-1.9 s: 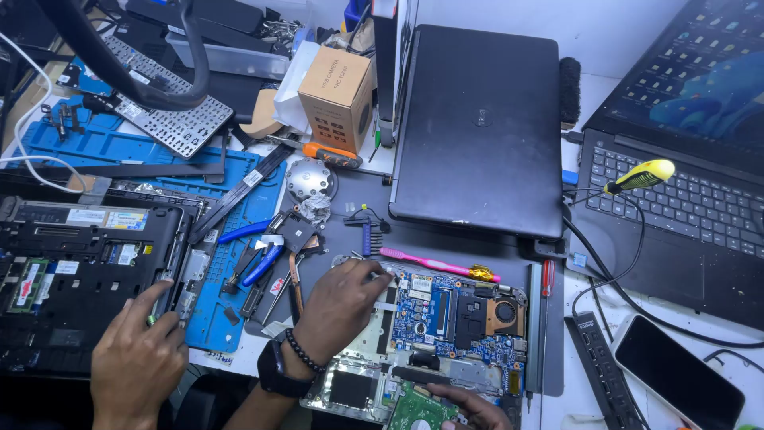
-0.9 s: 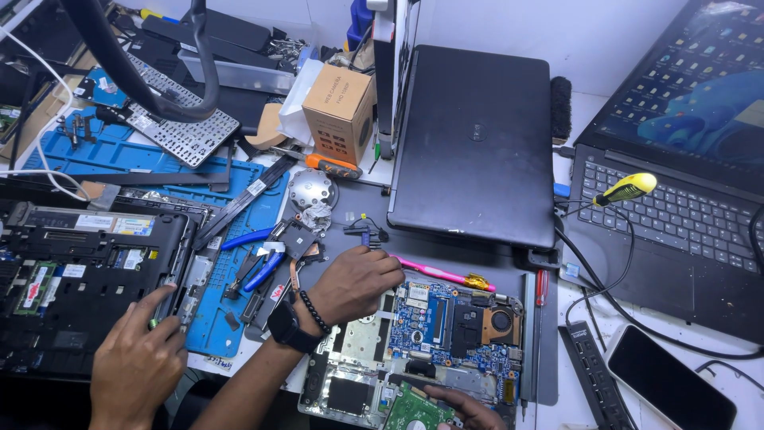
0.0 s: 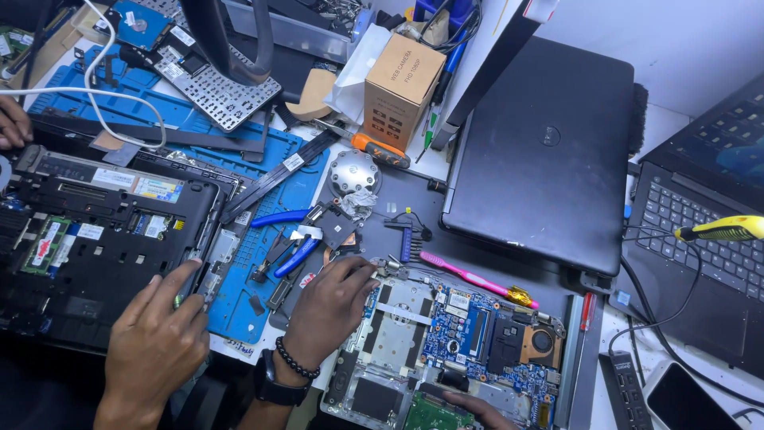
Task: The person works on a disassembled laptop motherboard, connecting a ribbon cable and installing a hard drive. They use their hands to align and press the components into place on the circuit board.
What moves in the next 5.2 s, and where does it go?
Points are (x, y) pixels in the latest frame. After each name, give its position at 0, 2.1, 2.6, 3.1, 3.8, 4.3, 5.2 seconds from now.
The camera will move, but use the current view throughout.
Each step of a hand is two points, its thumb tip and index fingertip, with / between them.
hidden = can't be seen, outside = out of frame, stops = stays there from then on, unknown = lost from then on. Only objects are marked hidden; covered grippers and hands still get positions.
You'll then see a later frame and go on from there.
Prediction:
green hard drive: (437, 417) (387, 387) (352, 368) (348, 354) (389, 369) (400, 365) (394, 368)
left hand: (372, 284)/(375, 266) outside/(395, 350) (340, 347)/(350, 338) (342, 331)/(345, 320) (395, 422)/(403, 337) (391, 421)/(409, 332) (390, 419)/(403, 328)
right hand: outside/(447, 389) outside/(413, 385) unknown

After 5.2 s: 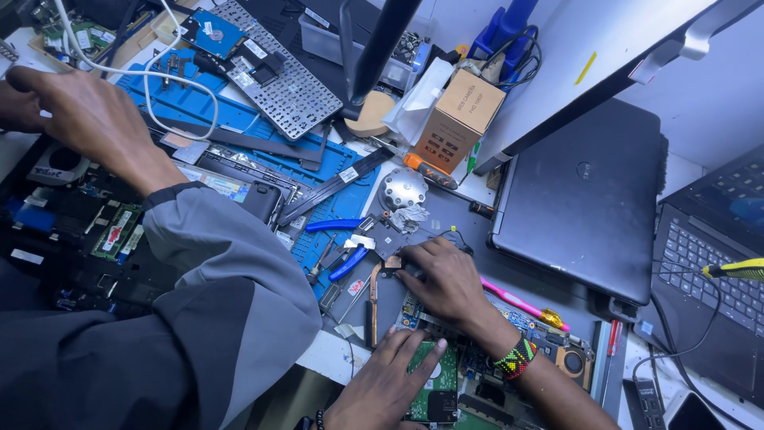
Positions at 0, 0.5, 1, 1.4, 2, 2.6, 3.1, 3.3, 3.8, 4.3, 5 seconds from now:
green hard drive: (433, 382) (435, 383) (435, 383) (435, 385) (437, 387) (434, 389) (433, 391) (430, 391) (440, 390) (444, 395) (436, 383)
small black connector cable with yellow tag: (456, 236) (456, 236) (456, 236) (456, 236) (456, 236) (456, 236) (456, 236) (456, 236) (456, 236) (456, 236) (484, 286)
black flat plate with ribbon cable: (386, 240) (387, 242) (383, 217) (379, 201) (366, 227) (356, 218) (357, 222) stops
left hand: outside/(445, 344) outside/(444, 344) outside/(442, 344) outside/(442, 345) outside/(446, 348) outside/(442, 348) outside/(440, 347) outside/(436, 349) outside/(451, 346) outside/(457, 351) (411, 423)/(454, 349)
right hand: (400, 273)/(402, 253) (401, 262)/(401, 231) (402, 215)/(394, 208) (404, 206)/(401, 197) (393, 245)/(370, 221) (372, 241)/(351, 220) (377, 251)/(353, 229) (405, 258)/(386, 235) (550, 283)/(563, 226) (484, 294)/(476, 268) (480, 302)/(477, 277)

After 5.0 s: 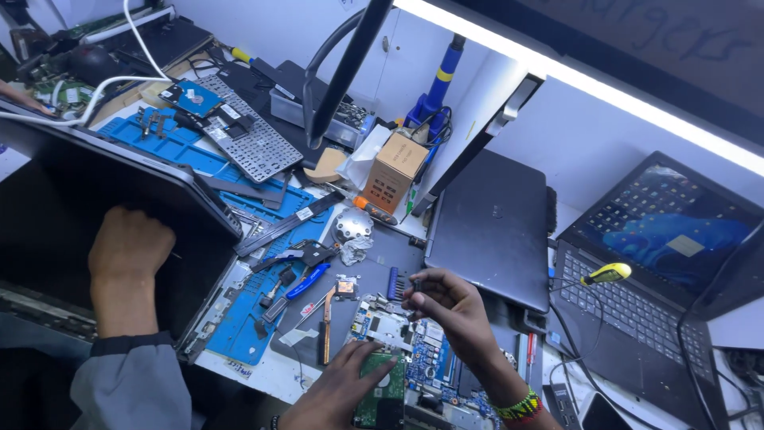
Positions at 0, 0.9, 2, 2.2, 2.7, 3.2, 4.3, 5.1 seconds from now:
small black connector cable with yellow tag: (418, 287) (514, 409) (463, 362) (444, 376) (429, 346) (415, 320) (411, 315) (412, 313)
left hand: outside/(400, 359) outside (462, 375)/(456, 368) (429, 391)/(446, 349) (404, 354)/(424, 331) (388, 327)/(408, 318) (389, 324)/(403, 317) (391, 324)/(403, 314)
right hand: (414, 298)/(412, 280) (512, 394)/(491, 369) (463, 376)/(456, 357) (438, 397)/(433, 375) (433, 365)/(433, 350) (423, 333)/(426, 327) (426, 342)/(418, 340) (422, 341)/(419, 329)

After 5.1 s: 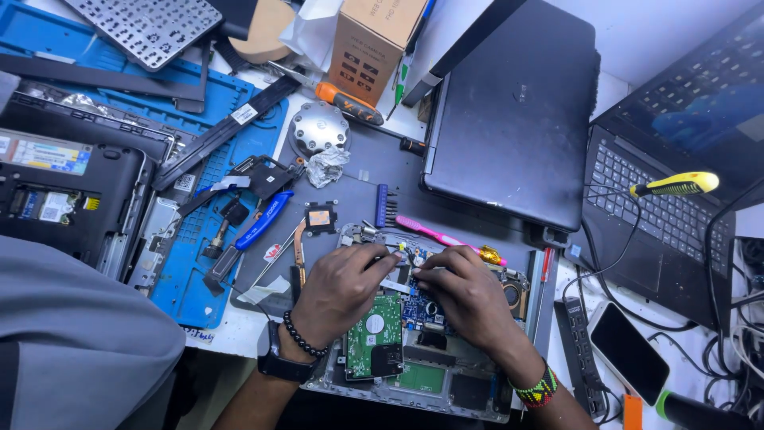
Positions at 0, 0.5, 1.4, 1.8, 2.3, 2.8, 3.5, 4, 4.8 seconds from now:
green hard drive: (375, 336) (375, 336) (375, 336) (383, 340) (378, 331) (377, 323) (383, 322) stops
left hand: (380, 268)/(395, 255) (384, 266)/(398, 255) (379, 268)/(395, 255) (400, 381)/(382, 312) (387, 379)/(390, 323) (385, 372)/(368, 322) (392, 372)/(379, 332) (387, 364)/(383, 335) (390, 366)/(374, 358)
right hand: (420, 286)/(416, 273) (452, 294)/(419, 275) (404, 265)/(398, 250) (410, 258)/(408, 234) (399, 279)/(398, 264) (398, 285)/(400, 271) (402, 282)/(399, 273) (404, 286)/(402, 278) (401, 278)/(398, 264)

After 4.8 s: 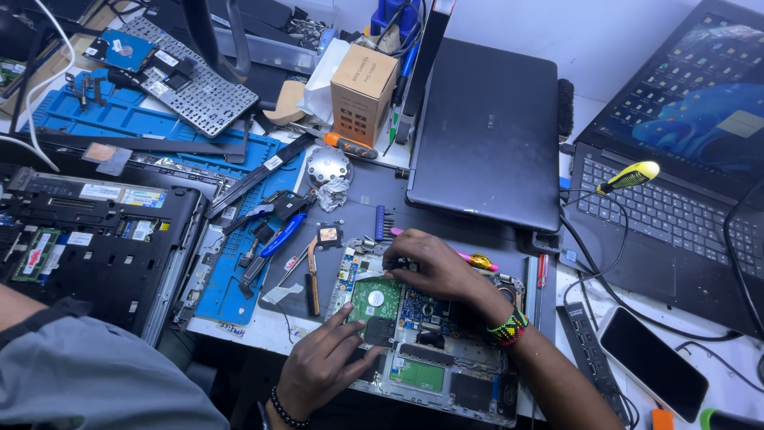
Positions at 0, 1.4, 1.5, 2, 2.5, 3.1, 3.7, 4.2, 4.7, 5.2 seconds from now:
green hard drive: (375, 311) (382, 310) (385, 309) (385, 300) (389, 292) (393, 286) (387, 293) (387, 292) (378, 295) (378, 295)
white ribbon cable with blue tip: (372, 275) (400, 285) (402, 286) hidden hidden hidden hidden (388, 285) stops
left hand: (380, 352)/(364, 343) (394, 358)/(404, 261) (394, 363)/(411, 266) (392, 350)/(403, 250) (394, 338)/(401, 248) (395, 334)/(399, 245) (388, 340)/(404, 258) (392, 342)/(394, 254) (353, 323)/(353, 310) (349, 326)/(356, 317)
right hand: (388, 276)/(386, 265) (414, 266)/(411, 259) (414, 266)/(413, 259) (413, 264)/(410, 256) (413, 260)/(407, 253) (420, 262)/(413, 252) (420, 261)/(414, 251) (421, 260)/(413, 251) (412, 279)/(411, 270) (408, 297)/(397, 269)

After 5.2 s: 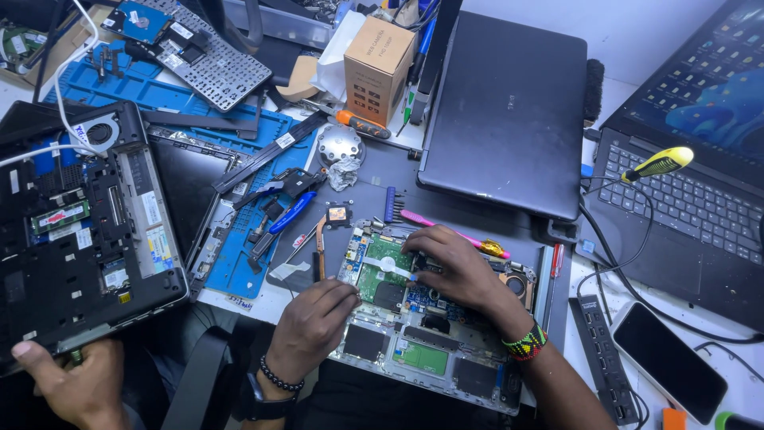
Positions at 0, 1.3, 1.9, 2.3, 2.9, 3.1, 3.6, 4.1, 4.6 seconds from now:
white ribbon cable with blue tip: (389, 266) (383, 266) (376, 266) (368, 262) (368, 263) (369, 263) (374, 265) (381, 267) (369, 258)
left hand: (352, 306)/(359, 297) (352, 304)/(343, 300) (338, 319)/(325, 311) (348, 305)/(340, 292) (336, 297)/(337, 290) (342, 304)/(338, 297) (334, 298)/(335, 294) (335, 302)/(335, 297) (393, 305)/(384, 274)
right hand: (413, 281)/(403, 251) (413, 273)/(404, 257) (398, 283)/(396, 256) (386, 283)/(393, 254) (388, 267)/(395, 255) (385, 281)/(396, 256) (395, 275)/(397, 257) (413, 273)/(399, 255) (400, 255)/(398, 242)

